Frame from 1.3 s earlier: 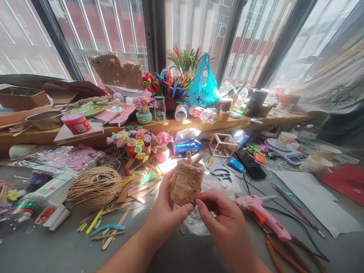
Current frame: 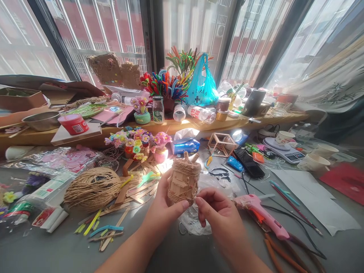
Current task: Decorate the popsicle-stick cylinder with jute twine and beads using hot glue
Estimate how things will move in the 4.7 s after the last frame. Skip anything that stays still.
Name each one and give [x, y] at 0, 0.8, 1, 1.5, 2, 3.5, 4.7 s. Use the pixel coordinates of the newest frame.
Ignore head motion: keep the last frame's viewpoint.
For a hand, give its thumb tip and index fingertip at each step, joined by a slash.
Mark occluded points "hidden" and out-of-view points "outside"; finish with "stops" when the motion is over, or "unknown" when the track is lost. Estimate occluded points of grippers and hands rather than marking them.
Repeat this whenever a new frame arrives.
right hand: [196, 197]/[198, 201] [196, 200]/[195, 202] [197, 202]/[194, 202] stops

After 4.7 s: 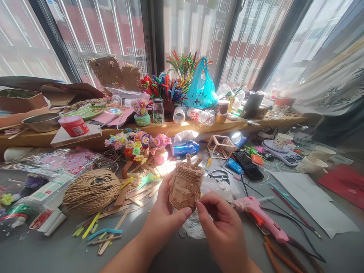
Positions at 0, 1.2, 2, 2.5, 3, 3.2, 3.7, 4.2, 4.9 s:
left hand: [191, 208]/[177, 170] [191, 207]/[176, 171] [189, 202]/[175, 170] [185, 197]/[174, 171] [179, 195]/[183, 175] [183, 198]/[181, 173] [183, 197]/[176, 171] stops
right hand: [198, 205]/[197, 209] [197, 206]/[195, 208] [195, 207]/[193, 200] [199, 208]/[194, 194] [195, 208]/[202, 183] [195, 206]/[197, 187] [194, 211]/[188, 202] [195, 211]/[188, 205] [194, 212]/[188, 211]

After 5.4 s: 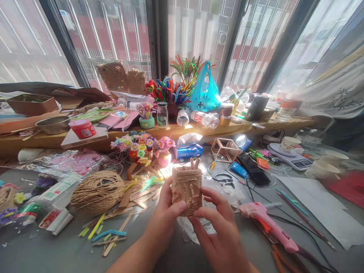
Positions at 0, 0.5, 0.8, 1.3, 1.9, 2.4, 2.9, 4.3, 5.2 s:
twine-wrapped popsicle-stick cylinder: [187, 192] [188, 191] [187, 192] [188, 186] [184, 184] [186, 186] [186, 186] [185, 185] [180, 178]
left hand: [185, 201]/[181, 176] [185, 202]/[181, 175] [185, 200]/[181, 176] [185, 197]/[179, 173] [183, 193]/[172, 170] [186, 197]/[173, 171] [185, 196]/[174, 171] [193, 199]/[175, 172] [179, 188]/[178, 173]
right hand: [198, 215]/[192, 217] [199, 216]/[193, 219] [199, 217]/[192, 221] [201, 208]/[201, 211] [202, 215]/[197, 196] [197, 216]/[192, 197] [202, 215]/[197, 195] [202, 222]/[196, 212] [212, 204]/[220, 180]

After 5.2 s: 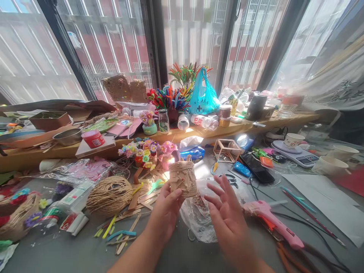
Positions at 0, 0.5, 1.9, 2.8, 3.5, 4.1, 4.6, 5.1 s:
twine-wrapped popsicle-stick cylinder: [183, 180] [182, 177] [176, 175] [184, 180] stops
right hand: [215, 203]/[220, 180] [205, 209]/[203, 187] [199, 208]/[189, 201] [197, 215]/[193, 211] [210, 219]/[198, 208] [202, 213]/[196, 210] [199, 215]/[196, 217] unknown

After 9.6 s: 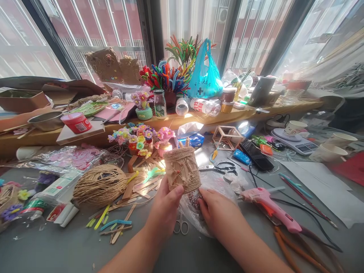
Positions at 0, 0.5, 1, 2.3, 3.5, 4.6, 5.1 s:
right hand: [201, 201]/[197, 197] [200, 200]/[197, 204] [201, 203]/[198, 202] [207, 205]/[199, 194] [199, 193]/[198, 201] [201, 190]/[203, 199] [213, 216]/[215, 226]

